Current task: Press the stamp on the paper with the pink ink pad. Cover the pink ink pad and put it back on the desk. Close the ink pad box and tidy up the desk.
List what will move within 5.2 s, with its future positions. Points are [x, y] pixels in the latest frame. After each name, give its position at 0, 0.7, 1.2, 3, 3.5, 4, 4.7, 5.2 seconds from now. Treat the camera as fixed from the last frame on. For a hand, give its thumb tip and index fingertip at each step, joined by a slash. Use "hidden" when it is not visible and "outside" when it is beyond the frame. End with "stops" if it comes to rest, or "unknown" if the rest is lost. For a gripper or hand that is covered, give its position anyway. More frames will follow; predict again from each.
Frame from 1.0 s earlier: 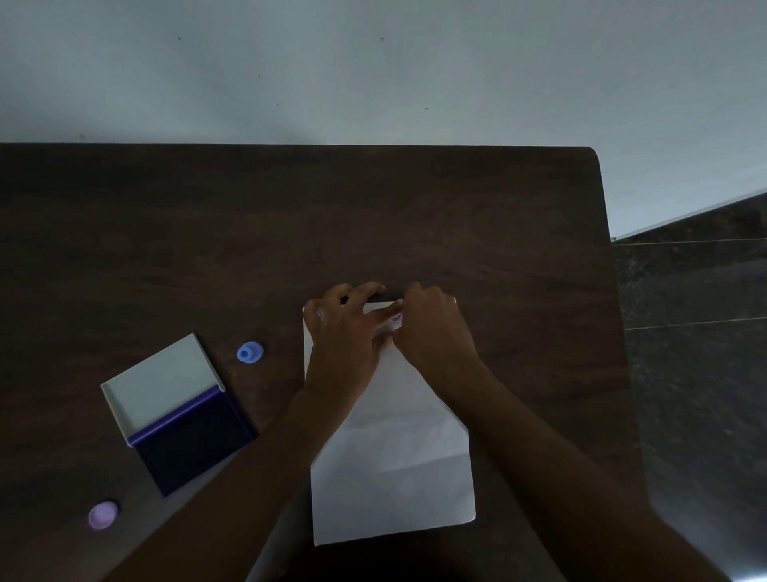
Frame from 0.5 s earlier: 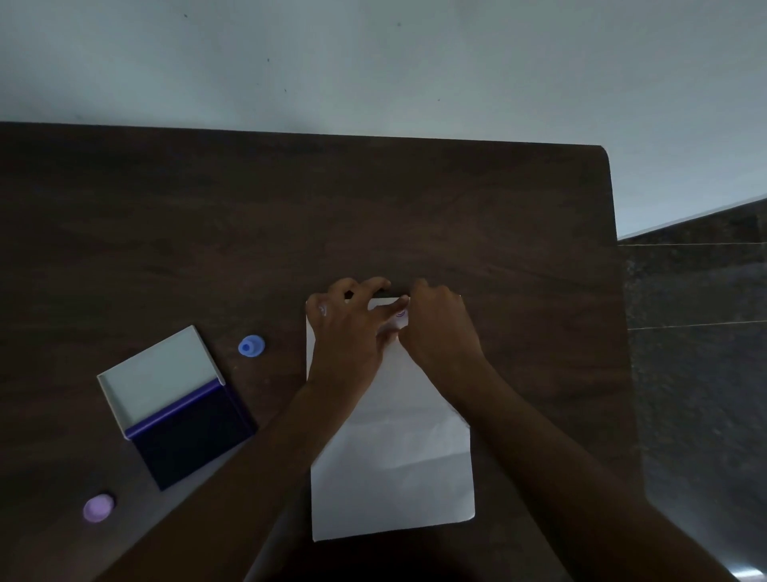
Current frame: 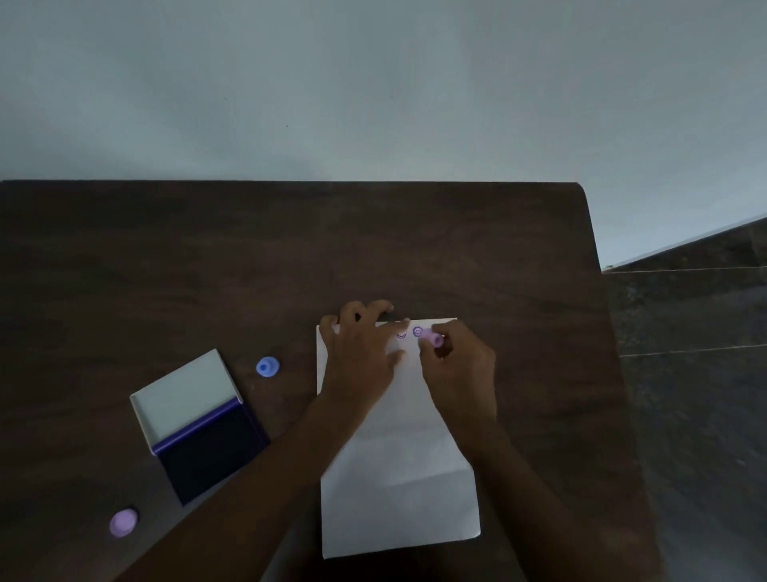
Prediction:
small pink stamp: [435, 340] [406, 377] [276, 469] [203, 560] [208, 562] [231, 514] [291, 362] [288, 361]
round pink stamp cap: [123, 522] [123, 522] [123, 522] hidden [210, 547] [223, 514] hidden hidden
left hand: [400, 353]/[400, 320] [358, 377]/[353, 350] [156, 543]/[137, 514] unknown
right hand: [422, 337]/[424, 343] [402, 373]/[405, 367] [264, 474]/[271, 457] [199, 558]/[196, 556] [195, 579]/[216, 559] [210, 527]/[225, 522] [285, 358]/[294, 362] [280, 354]/[290, 355]

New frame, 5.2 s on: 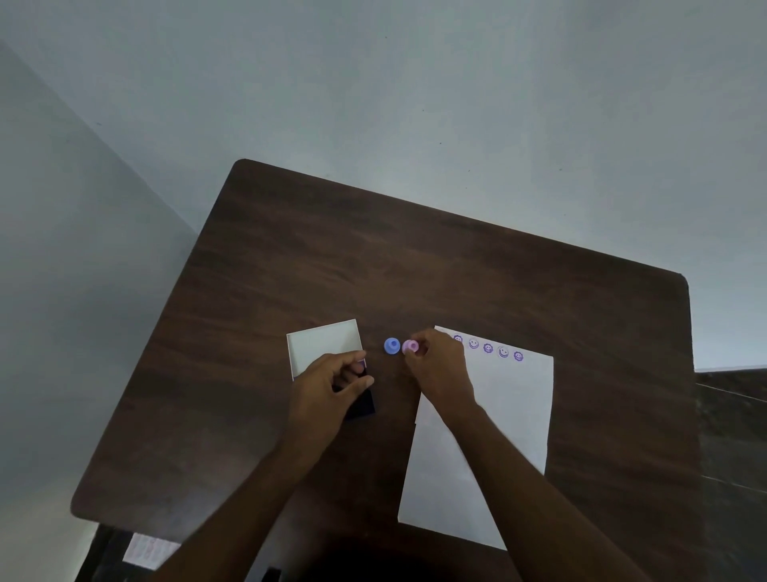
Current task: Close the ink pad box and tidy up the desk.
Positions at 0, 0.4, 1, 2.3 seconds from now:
ink pad box with hinged lid: [330, 362] [330, 362] [330, 371] [338, 395]
left hand: [369, 376]/[363, 352] [332, 375]/[325, 352] [279, 363]/[271, 342] [277, 407]/[288, 398]
right hand: [410, 339]/[412, 343] [414, 344]/[420, 348] [348, 348]/[348, 328] [383, 390]/[384, 373]

